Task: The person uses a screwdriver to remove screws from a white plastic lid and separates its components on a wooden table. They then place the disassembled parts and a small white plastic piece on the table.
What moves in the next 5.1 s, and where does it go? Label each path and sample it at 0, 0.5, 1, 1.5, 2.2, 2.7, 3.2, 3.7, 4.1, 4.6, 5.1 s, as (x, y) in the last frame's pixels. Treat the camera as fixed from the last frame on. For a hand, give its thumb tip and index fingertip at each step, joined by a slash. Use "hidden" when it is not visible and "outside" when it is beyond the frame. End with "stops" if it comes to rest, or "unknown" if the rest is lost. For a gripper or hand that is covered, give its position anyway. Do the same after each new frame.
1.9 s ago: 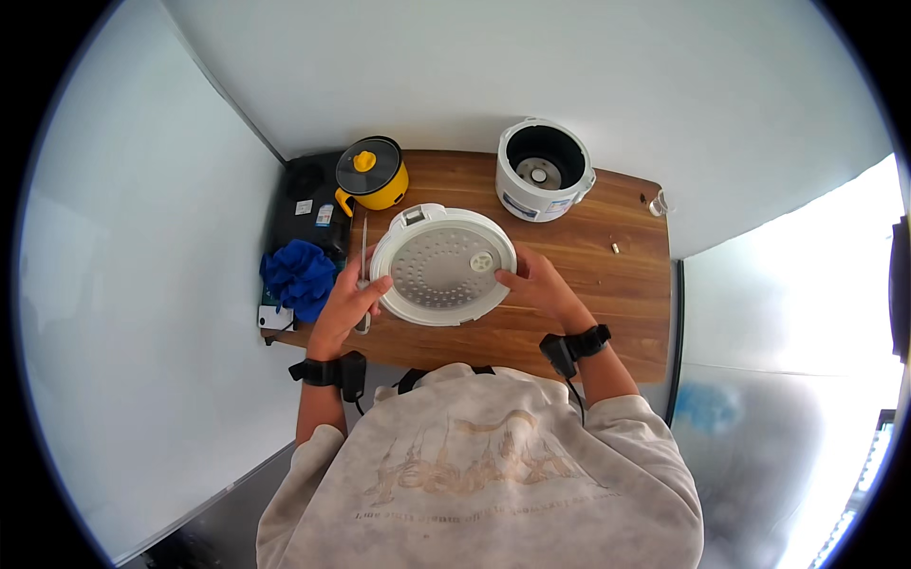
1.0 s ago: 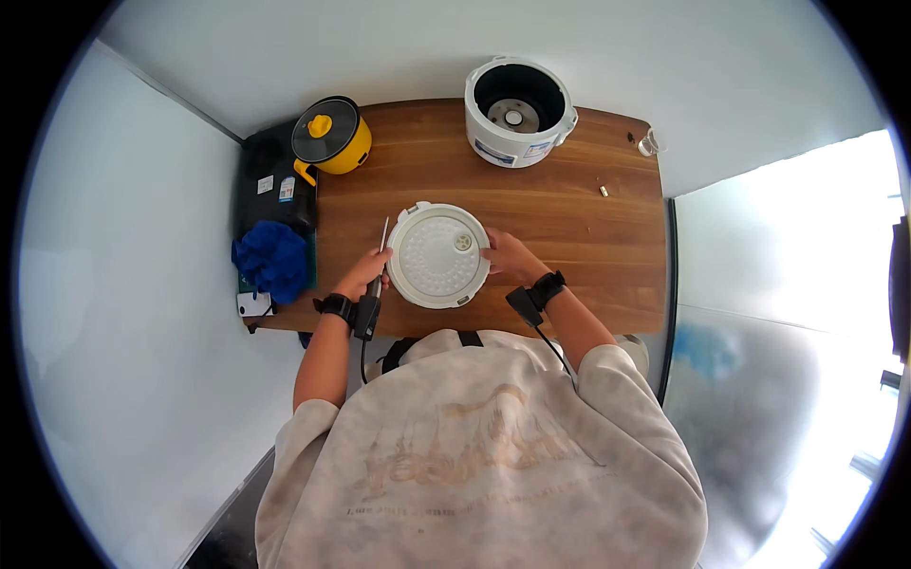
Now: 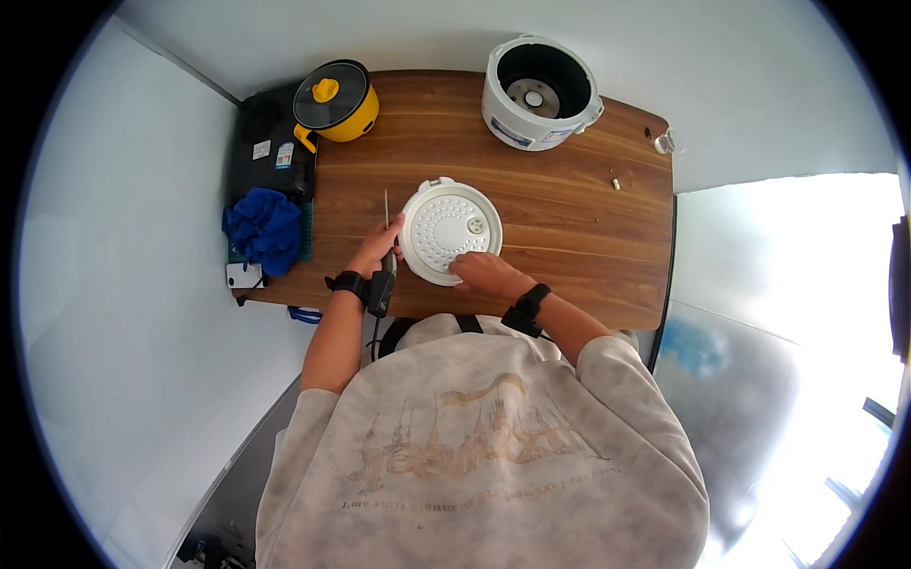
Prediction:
white plastic outer lid: (450, 232) (451, 226) (450, 221) (450, 219) (451, 208) (452, 208) (457, 210) (462, 207) (468, 208) (462, 188) (471, 184)
dimpled inner lid plate: (450, 232) (452, 223) (451, 218) (453, 216) (452, 205) (453, 206) (458, 209) (464, 205) (469, 206) (462, 187) (471, 182)
gray-handled screwdriver: (389, 232) (395, 237) (394, 235) (393, 234) (374, 269) (380, 265) (381, 258) (387, 258) (397, 262) (440, 265) (457, 271)
small white steam valve: (475, 225) (480, 225) (478, 224) (478, 222) (479, 210) (480, 212) (485, 210) (490, 206) (496, 204) (488, 179) (494, 168)
left hand: (402, 215)/(408, 225) (400, 215)/(409, 233) (414, 227)/(417, 225) (412, 223)/(415, 220) (379, 270)/(388, 261) (386, 266)/(395, 253) (385, 259)/(390, 243) (391, 258)/(398, 245) (402, 258)/(411, 247) (442, 251)/(439, 254) (460, 253)/(459, 257)
right hand: (459, 290)/(460, 275) (454, 281)/(456, 269) (452, 266)/(452, 257) (452, 265)/(454, 254) (445, 250)/(444, 241) (445, 252)/(444, 242) (456, 258)/(456, 246) (463, 257)/(465, 244) (469, 257)/(469, 248) (475, 231)/(473, 221) (460, 280)/(459, 280)

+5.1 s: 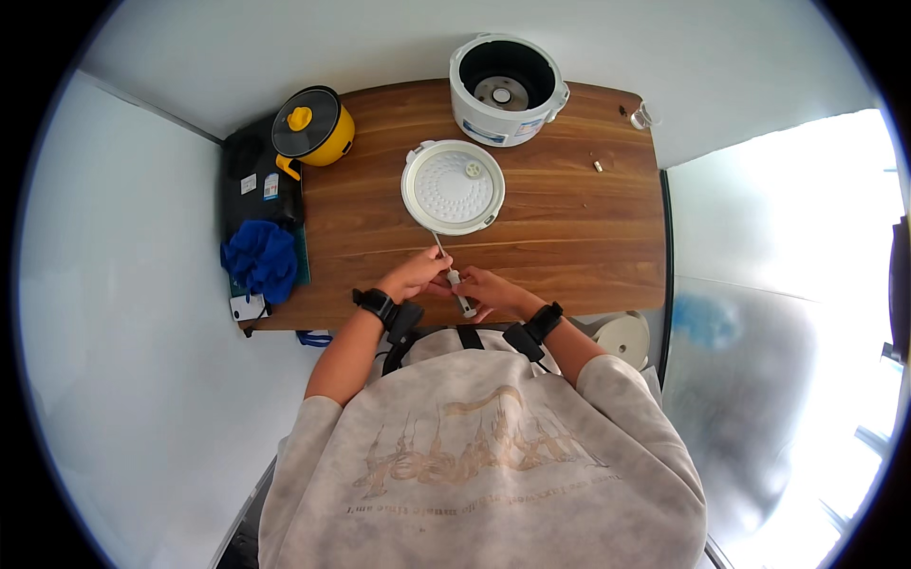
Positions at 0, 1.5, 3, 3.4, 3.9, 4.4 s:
gray-handled screwdriver: (451, 275) (483, 258) (507, 262) (499, 258) (502, 244) (499, 244)
small white steam valve: (473, 169) (466, 162) (461, 159) (457, 159) (446, 156) (445, 153)
left hand: (452, 257)/(452, 261) (405, 189)/(422, 196) (407, 195)/(421, 194) (410, 198)/(424, 198) (408, 202)/(424, 202) (408, 205)/(425, 208)
right hand: (455, 283)/(454, 284) (489, 253)/(484, 275) (509, 267)/(514, 263) (499, 260)/(509, 270) (506, 241)/(510, 263) (501, 244)/(506, 258)

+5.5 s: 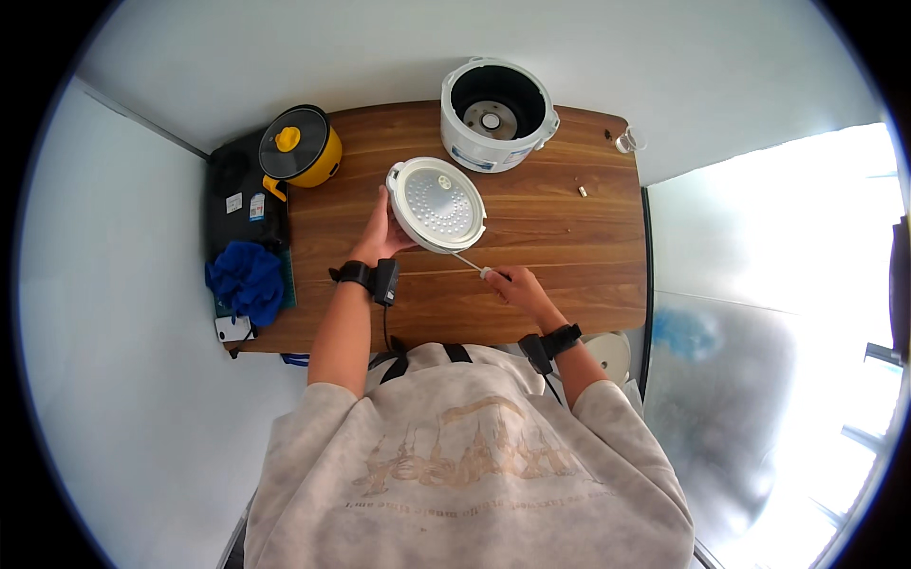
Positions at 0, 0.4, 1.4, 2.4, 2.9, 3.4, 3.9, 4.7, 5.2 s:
white plastic outer lid: (434, 209) (439, 205) (427, 223) (412, 229) (412, 232) (416, 241) (409, 245) (391, 257) (413, 269)
dimpled inner lid plate: (438, 203) (445, 200) (431, 215) (413, 219) (413, 223) (419, 232) (410, 224) (391, 243) (417, 259)
gray-handled screwdriver: (484, 272) (477, 274) (459, 284) (500, 282) (499, 277) (489, 278) (474, 282) (506, 275) (424, 307)
small white steam valve: (444, 182) (451, 181) (438, 203) (428, 215) (428, 217) (436, 226) (429, 219) (417, 233) (445, 260)
left hand: (383, 185)/(414, 196) (410, 188)/(424, 198) (401, 234)/(398, 218) (375, 227)/(383, 220) (376, 233)/(372, 215) (377, 238)/(379, 222) (366, 246)/(365, 223) (334, 255)/(352, 240) (364, 260)/(378, 230)
right hand: (488, 273)/(488, 280) (480, 272)/(479, 291) (452, 285)/(452, 290) (501, 291)/(505, 284) (493, 282)/(495, 277) (484, 276)/(488, 288) (477, 271)/(466, 285) (505, 285)/(503, 288) (422, 317)/(420, 299)

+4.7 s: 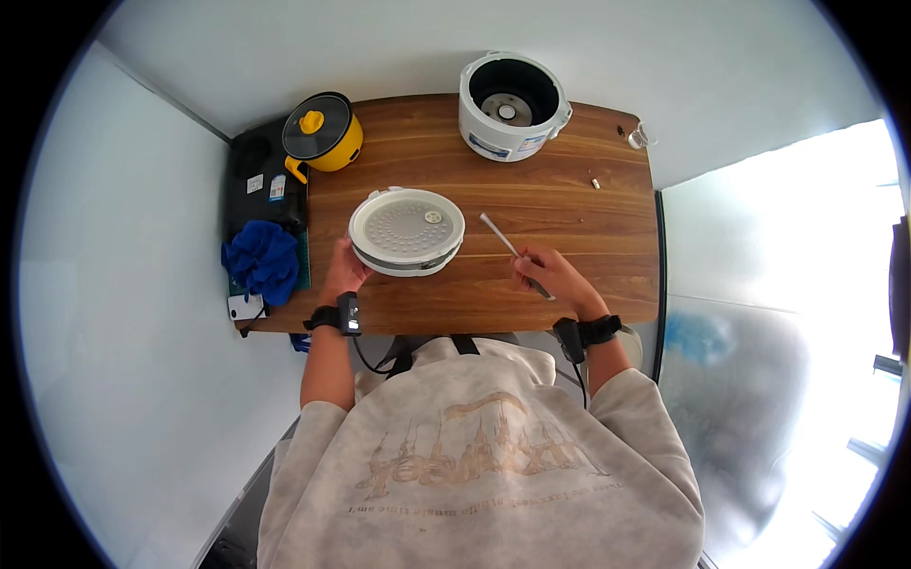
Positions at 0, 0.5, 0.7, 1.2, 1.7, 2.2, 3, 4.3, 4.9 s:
white plastic outer lid: (406, 239) (427, 247) (426, 256) (419, 260) (400, 243) (366, 239) (385, 260) (432, 278) (434, 279)
dimpled inner lid plate: (407, 226) (432, 237) (432, 239) (439, 221) (452, 235) (480, 240) (509, 226) (506, 233) (506, 233)
gray-handled screwdriver: (518, 256) (436, 284) (436, 280) (487, 232) (499, 253) (537, 249) (570, 244) (543, 277) (468, 282)
small white steam valve: (433, 216) (459, 239) (454, 244) (443, 257) (422, 231) (385, 222) (406, 246) (457, 266) (456, 266)
left hand: (350, 234)/(369, 222) (379, 235)/(394, 210) (378, 241)/(393, 212) (376, 252)/(384, 224) (356, 250)/(357, 223) (330, 265)/(328, 234) (345, 284)/(349, 256) (403, 261)/(404, 248) (409, 260)/(407, 259)
right hand: (517, 266)/(515, 269) (433, 293)/(432, 277) (437, 290)/(432, 278) (479, 252)/(476, 240) (488, 260)/(486, 247) (513, 259)/(513, 249) (549, 239)/(544, 237) (534, 279)/(531, 281) (479, 299)/(480, 282)

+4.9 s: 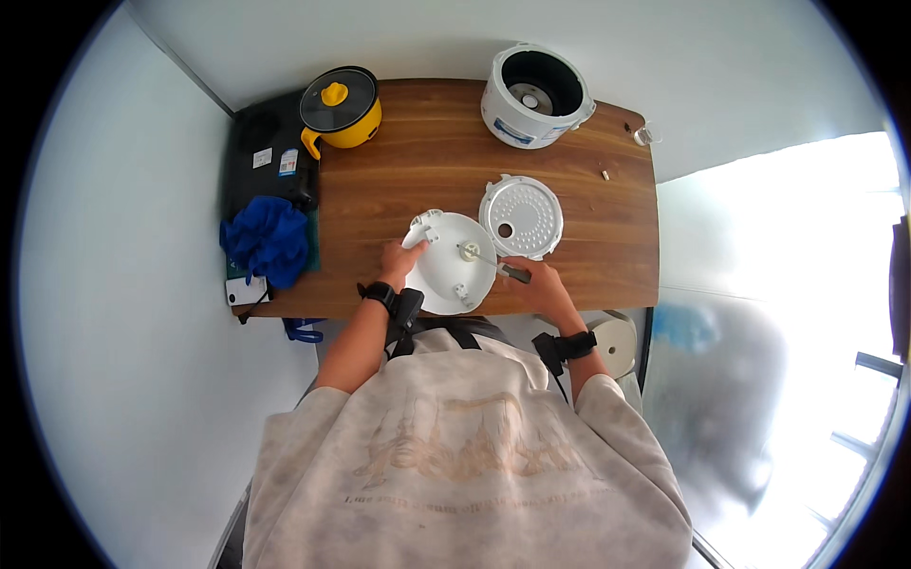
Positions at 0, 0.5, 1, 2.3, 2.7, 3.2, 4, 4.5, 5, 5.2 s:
white plastic outer lid: (450, 262) (444, 265) (450, 241) (435, 244) (436, 249) (382, 244) (396, 256) (412, 254) (420, 255) (420, 255)
gray-handled screwdriver: (497, 263) (515, 256) (527, 220) (479, 225) (462, 230) (490, 212) (476, 212) (464, 238) stops
small white steam valve: (468, 250) (463, 250) (476, 229) hidden hidden (477, 231) stops
left hand: (426, 243)/(422, 242) (418, 245)/(415, 243) (420, 215)/(416, 214) (413, 222)/(408, 218) (408, 225)/(405, 222) (348, 234)/(346, 228) (363, 238)/(366, 238) (381, 241)/(386, 232) (390, 228)/(397, 231) (390, 225)/(397, 230)
right hand: (508, 280)/(507, 263) (527, 263)/(525, 253) (506, 235)/(512, 217) (470, 231)/(483, 214) (467, 237)/(468, 226) (486, 223)/(491, 218) (479, 224)/(482, 208) (475, 245)/(471, 235) stops

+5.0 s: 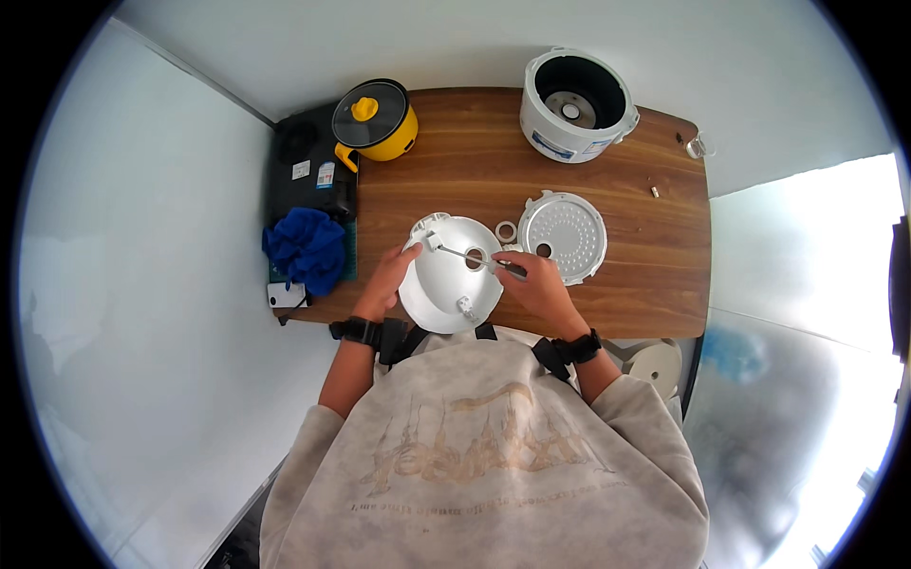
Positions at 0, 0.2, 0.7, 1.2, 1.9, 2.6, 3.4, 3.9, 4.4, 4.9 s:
gray-handled screwdriver: (488, 262) (489, 262) (487, 261) (486, 262) (488, 257) (482, 254) (487, 240) (495, 266) stops
left hand: (420, 245)/(429, 247) (420, 242)/(430, 246) (423, 244)/(432, 250) (421, 245)/(432, 251) (427, 251)/(435, 257) (429, 268)/(429, 265) stops
right hand: (501, 271)/(498, 258) (501, 273)/(498, 258) (499, 273)/(494, 257) (499, 274)/(493, 258) (487, 258)/(494, 262) (478, 257)/(483, 256) (496, 242)/(499, 241) (497, 265)/(504, 281) stops

